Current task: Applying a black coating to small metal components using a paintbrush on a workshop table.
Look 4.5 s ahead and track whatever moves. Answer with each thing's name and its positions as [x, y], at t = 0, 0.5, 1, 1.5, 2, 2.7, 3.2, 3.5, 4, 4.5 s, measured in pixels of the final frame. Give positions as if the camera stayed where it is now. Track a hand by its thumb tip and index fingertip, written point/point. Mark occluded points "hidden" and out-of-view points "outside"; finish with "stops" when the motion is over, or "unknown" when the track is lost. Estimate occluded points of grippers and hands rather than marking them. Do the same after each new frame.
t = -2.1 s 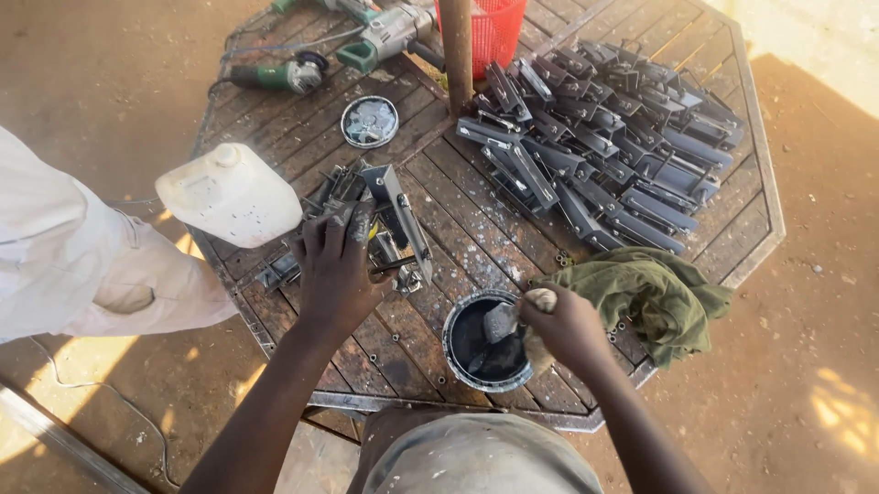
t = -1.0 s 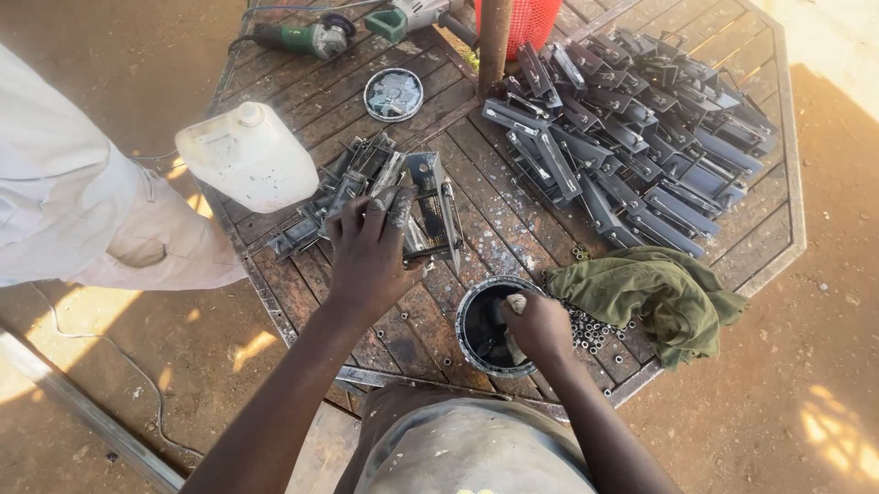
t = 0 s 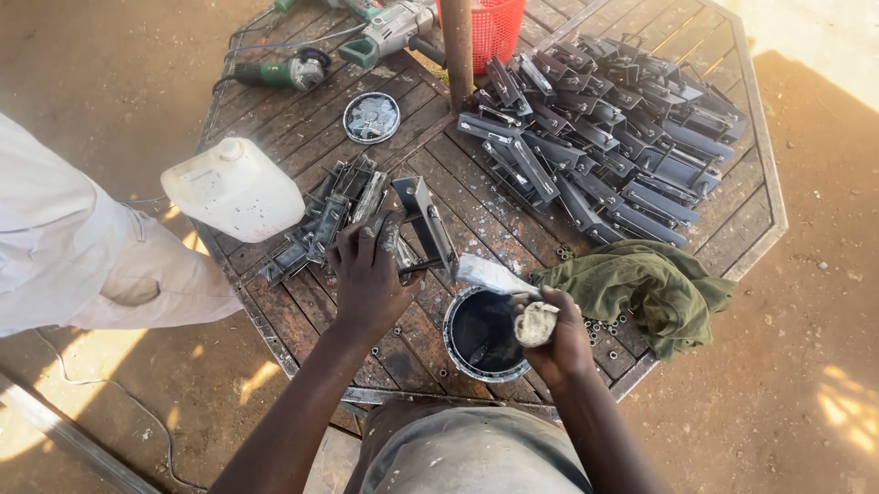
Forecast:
paintbrush: [505, 283] [505, 279] [499, 277] [503, 287] [546, 238] [480, 250] [516, 255] [503, 217] [511, 274] [495, 264]
small beige rag: [536, 322] [535, 315] [530, 313] [536, 316] [595, 260] [528, 251] [570, 255] [556, 233] [582, 270] [567, 265]
metal bracket with bolts: [426, 226] [428, 222] [427, 223] [416, 226] [416, 276] [403, 287] [406, 289] [420, 297] [403, 265] [401, 252]
left hand: [413, 278]/[391, 224] [419, 270]/[395, 214] [420, 267]/[397, 214] [415, 265]/[381, 214] [394, 316]/[387, 254] [383, 315]/[400, 260] [379, 302]/[389, 275] [381, 332]/[382, 266] [389, 308]/[376, 231] [404, 299]/[370, 222]
right hand: [542, 288]/[530, 294] [543, 284]/[534, 291] [537, 277]/[525, 284] [542, 287]/[535, 294] [597, 222]/[588, 228] [517, 217]/[513, 231] [564, 220]/[545, 226] [554, 198]/[545, 203] [569, 249]/[549, 248] [548, 231]/[533, 234]

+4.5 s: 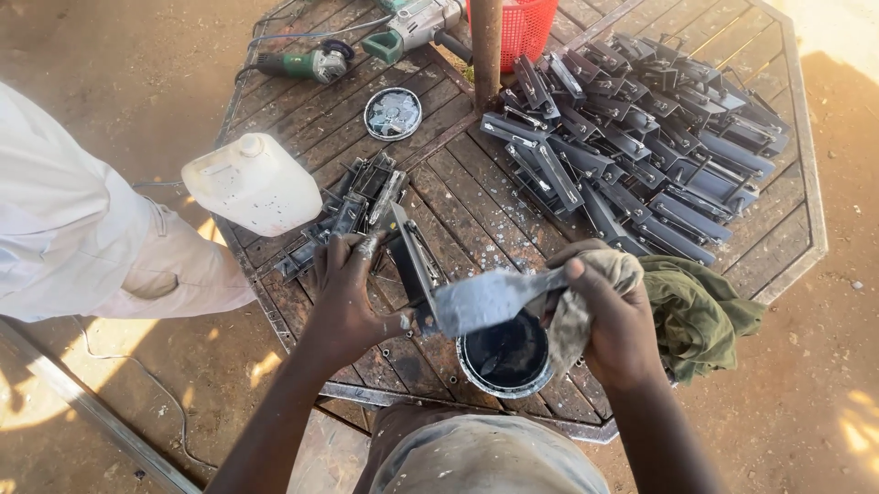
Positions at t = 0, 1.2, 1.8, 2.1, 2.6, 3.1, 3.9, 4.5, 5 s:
paintbrush: [511, 292] [493, 263] [477, 245] [468, 261] [477, 264] [502, 251] [514, 246] [541, 239] [520, 267]
small beige rag: [588, 299] [532, 307] [519, 278] [502, 289] [509, 294] [542, 278] [557, 271] [577, 278] [567, 297]
metal bracket with bolts: [413, 269] [371, 264] [395, 287] [416, 270] [429, 259] [425, 253] [439, 247] [427, 236] [416, 264]
left hand: [414, 318]/[383, 235] [345, 247]/[365, 285] [415, 264]/[361, 277] [431, 248]/[385, 245] [460, 238]/[392, 228] [438, 233]/[376, 247] [454, 230]/[399, 235] [436, 228]/[381, 225] [417, 287]/[381, 235]
right hand: [570, 262]/[554, 262] [536, 274]/[525, 274] [506, 252]/[501, 237] [487, 270]/[482, 258] [495, 275]/[488, 272] [537, 251]/[533, 263] [552, 241]/[546, 253] [576, 240]/[566, 250] [565, 252]/[553, 264]

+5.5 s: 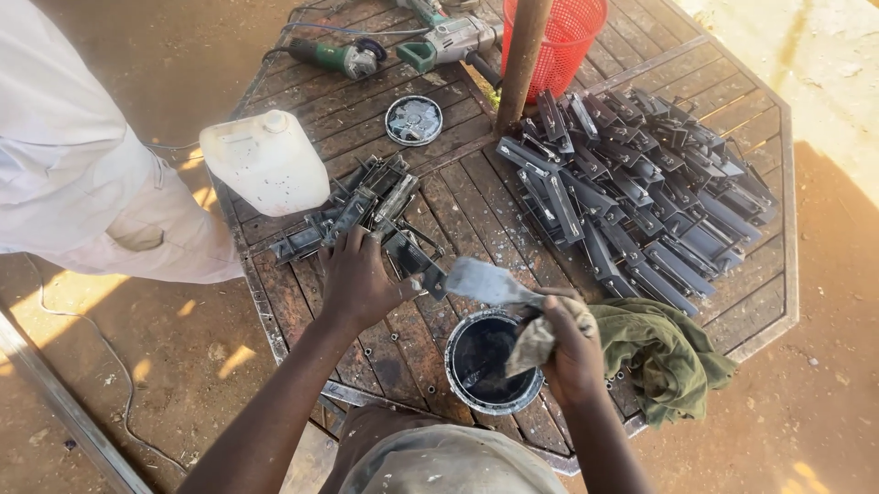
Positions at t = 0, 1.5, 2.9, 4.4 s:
metal bracket with bolts: [415, 263] [326, 321] [382, 259] [400, 245]
narrow metal strip: hidden [402, 255] [428, 253] [410, 241]
left hand: [419, 280]/[380, 257] [308, 308]/[340, 350] [358, 248]/[390, 295] [377, 235]/[411, 278]
right hand: [545, 304]/[542, 304] [414, 270]/[418, 267] [437, 270]/[423, 267] [411, 259]/[427, 222]

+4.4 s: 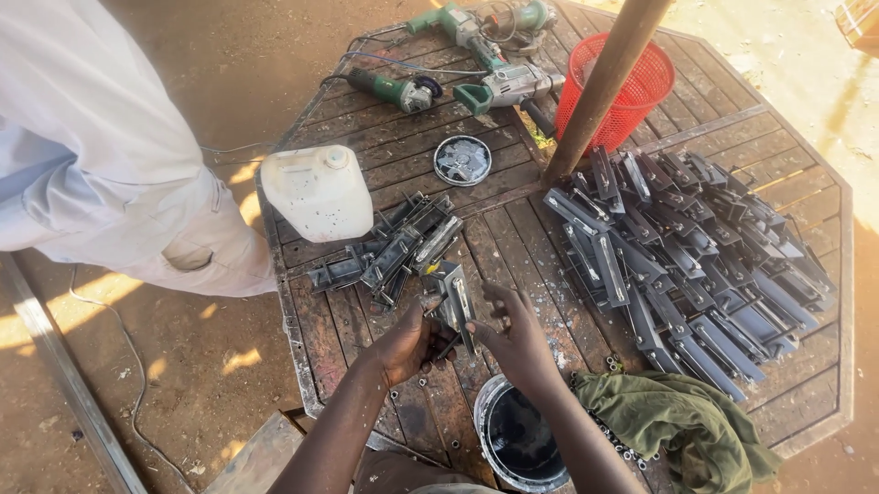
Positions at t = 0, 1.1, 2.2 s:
metal bracket with bolts: [452, 306] [535, 293] [599, 168]
narrow metal strip: [464, 305] [539, 289] [599, 165]
left hand: [429, 291]/[456, 337] [492, 274]/[518, 324] [455, 267]/[457, 278]
right hand: [466, 326]/[483, 286] [537, 297]/[550, 282] [609, 180]/[613, 175]

